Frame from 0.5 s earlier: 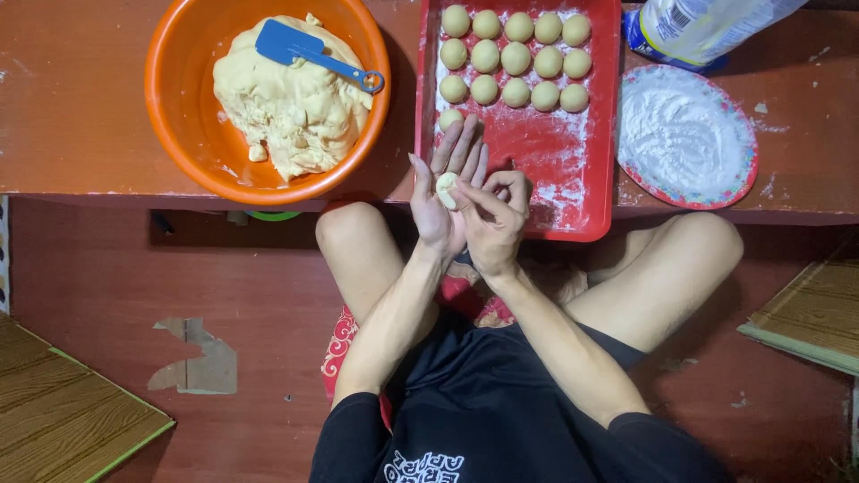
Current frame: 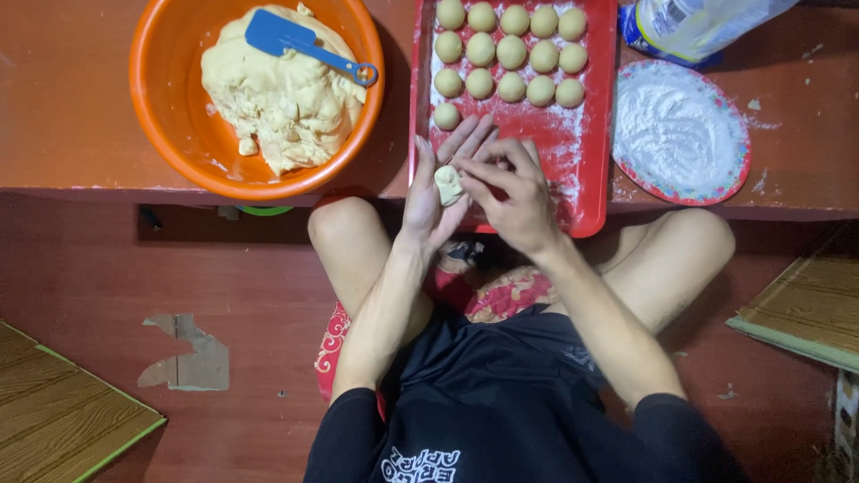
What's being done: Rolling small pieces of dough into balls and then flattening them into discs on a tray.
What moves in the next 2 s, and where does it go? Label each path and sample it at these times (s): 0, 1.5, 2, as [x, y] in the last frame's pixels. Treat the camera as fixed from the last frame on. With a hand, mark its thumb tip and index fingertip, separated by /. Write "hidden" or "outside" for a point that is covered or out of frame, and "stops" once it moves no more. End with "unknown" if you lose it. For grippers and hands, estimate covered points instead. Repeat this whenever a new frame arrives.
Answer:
small piece of dough: [448, 184] [453, 190] [524, 198]
left hand: [415, 139]/[473, 119] [403, 158]/[465, 171] [463, 193]/[479, 107]
right hand: [463, 182]/[458, 165] [512, 163]/[486, 141] [529, 168]/[533, 125]

